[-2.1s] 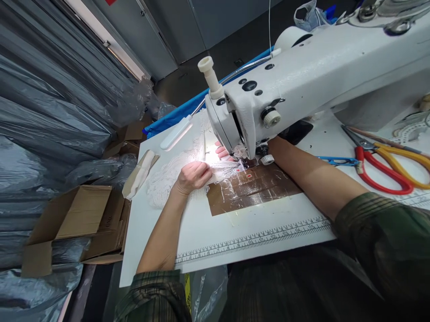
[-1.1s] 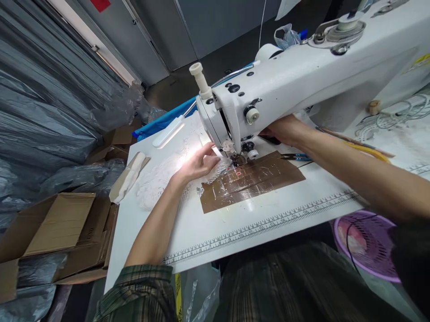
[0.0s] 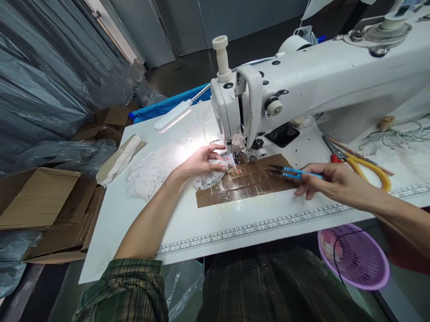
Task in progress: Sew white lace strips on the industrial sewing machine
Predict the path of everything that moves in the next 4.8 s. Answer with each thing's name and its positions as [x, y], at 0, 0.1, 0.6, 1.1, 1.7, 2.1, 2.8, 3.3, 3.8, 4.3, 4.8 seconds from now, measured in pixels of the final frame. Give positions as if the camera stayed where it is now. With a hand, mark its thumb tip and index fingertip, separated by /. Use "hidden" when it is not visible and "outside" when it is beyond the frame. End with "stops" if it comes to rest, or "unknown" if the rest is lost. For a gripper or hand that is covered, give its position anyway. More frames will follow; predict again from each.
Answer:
blue thread snips: [293, 173] [281, 188] [239, 184] [231, 163] [230, 164] [231, 161] [291, 163] stops
left hand: [228, 170]/[226, 149] [229, 170]/[227, 150] [228, 170]/[228, 151] [228, 166]/[228, 147] [228, 165]/[226, 147] [227, 168]/[226, 143] [221, 162]/[223, 164] [398, 164]/outside [392, 157]/[422, 135] [405, 162]/[427, 132] [404, 167]/[420, 134]
right hand: [298, 178]/[296, 185] [290, 189]/[281, 193] [249, 187]/[251, 191] [236, 158]/[240, 173] [229, 162]/[239, 171] [234, 159]/[238, 173] [356, 152]/[350, 147] outside outside outside outside

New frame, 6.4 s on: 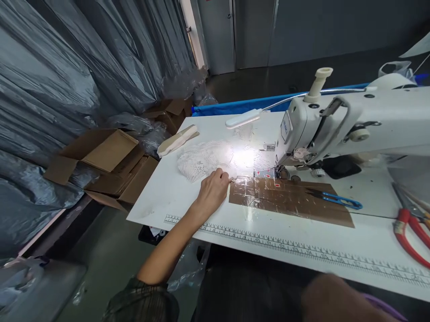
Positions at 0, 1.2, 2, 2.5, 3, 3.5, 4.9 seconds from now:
white lace strip: [247, 167] [279, 191] [264, 193] [260, 190] stops
left hand: [230, 179]/[227, 184] [264, 161]/[263, 159] [264, 195]/[257, 176] [261, 189]/[252, 168] [258, 188]/[249, 170] [259, 190]/[251, 171] [256, 183]/[251, 168]
right hand: [288, 274]/[300, 286] [305, 187]/[319, 196] [281, 181]/[276, 181] [283, 190]/[272, 181] [280, 189]/[271, 180] [286, 192]/[274, 181] [283, 202]/[270, 196]

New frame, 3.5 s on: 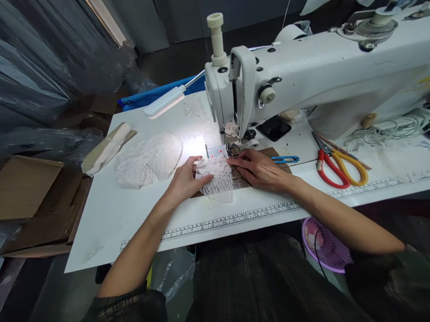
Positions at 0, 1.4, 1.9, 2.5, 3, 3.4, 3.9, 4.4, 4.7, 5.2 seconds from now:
white lace strip: [216, 176] [215, 175] [218, 180] [220, 175] [217, 176] [218, 176] [224, 177] [225, 180] [226, 179] [219, 175]
left hand: [215, 177]/[204, 160] [209, 172]/[202, 157] [224, 173]/[225, 166] [218, 189]/[220, 182] [213, 194]/[214, 195] [213, 194]/[215, 196] [224, 183]/[225, 170] [226, 173]/[225, 168] [227, 178]/[227, 168] [211, 166]/[210, 168]
right hand: [239, 170]/[226, 163] [238, 180]/[227, 179] stops

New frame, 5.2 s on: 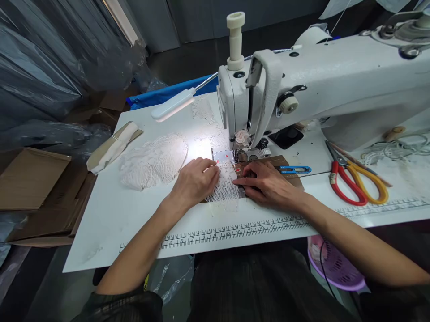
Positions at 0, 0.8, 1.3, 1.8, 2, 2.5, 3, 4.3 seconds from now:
white lace strip: [224, 182] [224, 189] [224, 189] [224, 189] [224, 189] [224, 189] [225, 188] [235, 186]
left hand: [218, 172]/[215, 174] [224, 175]/[222, 176] [228, 179]/[224, 163] [229, 176]/[221, 159] [230, 176]/[222, 159] [230, 177]/[224, 159] [225, 171]/[221, 153] [232, 184]/[233, 172]
right hand: [246, 188]/[234, 185] [230, 180]/[225, 160] [227, 173]/[225, 160] [228, 172]/[226, 158] [227, 175]/[227, 157] [227, 172]/[228, 158] [246, 184]/[234, 182] [251, 182]/[239, 181]

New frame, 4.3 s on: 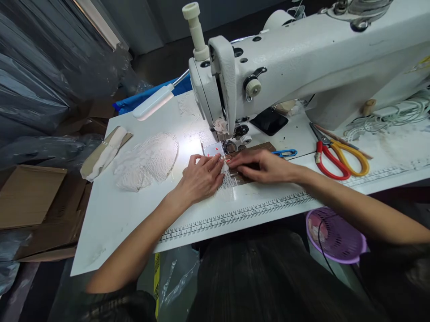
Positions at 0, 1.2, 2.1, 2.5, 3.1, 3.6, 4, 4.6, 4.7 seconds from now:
white lace strip: [226, 177] [224, 175] [225, 173] [225, 171] [226, 170] [226, 166] [218, 162] [221, 161] [220, 158]
left hand: [223, 175]/[223, 164] [224, 167]/[226, 154] [224, 168]/[226, 154] [225, 169]/[229, 166] [226, 167]/[228, 160] [224, 161]/[225, 153] [212, 152]/[214, 147] [222, 170]/[220, 174] [223, 171]/[222, 171]
right hand: [239, 171]/[228, 171] [238, 171]/[226, 169] [237, 170]/[227, 169] [239, 169]/[226, 168] [237, 165]/[225, 162] [235, 164]/[226, 158] [244, 162]/[231, 155] [233, 182]/[228, 169] [230, 176]/[229, 171]

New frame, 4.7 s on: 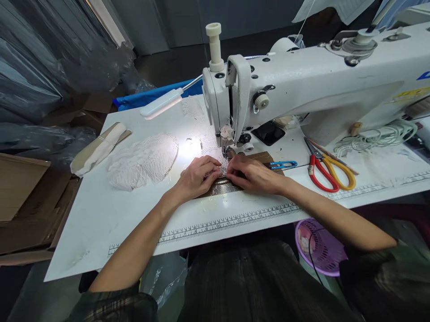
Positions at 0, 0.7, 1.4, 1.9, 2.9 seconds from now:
left hand: [223, 175]/[221, 175] [221, 177]/[224, 177] [223, 177]/[226, 178] [223, 182]/[222, 183] [226, 187]/[226, 183]
right hand: [229, 181]/[228, 176] [236, 182]/[225, 184] [237, 185]/[226, 187] [238, 170]/[225, 166] [236, 175]/[226, 174]

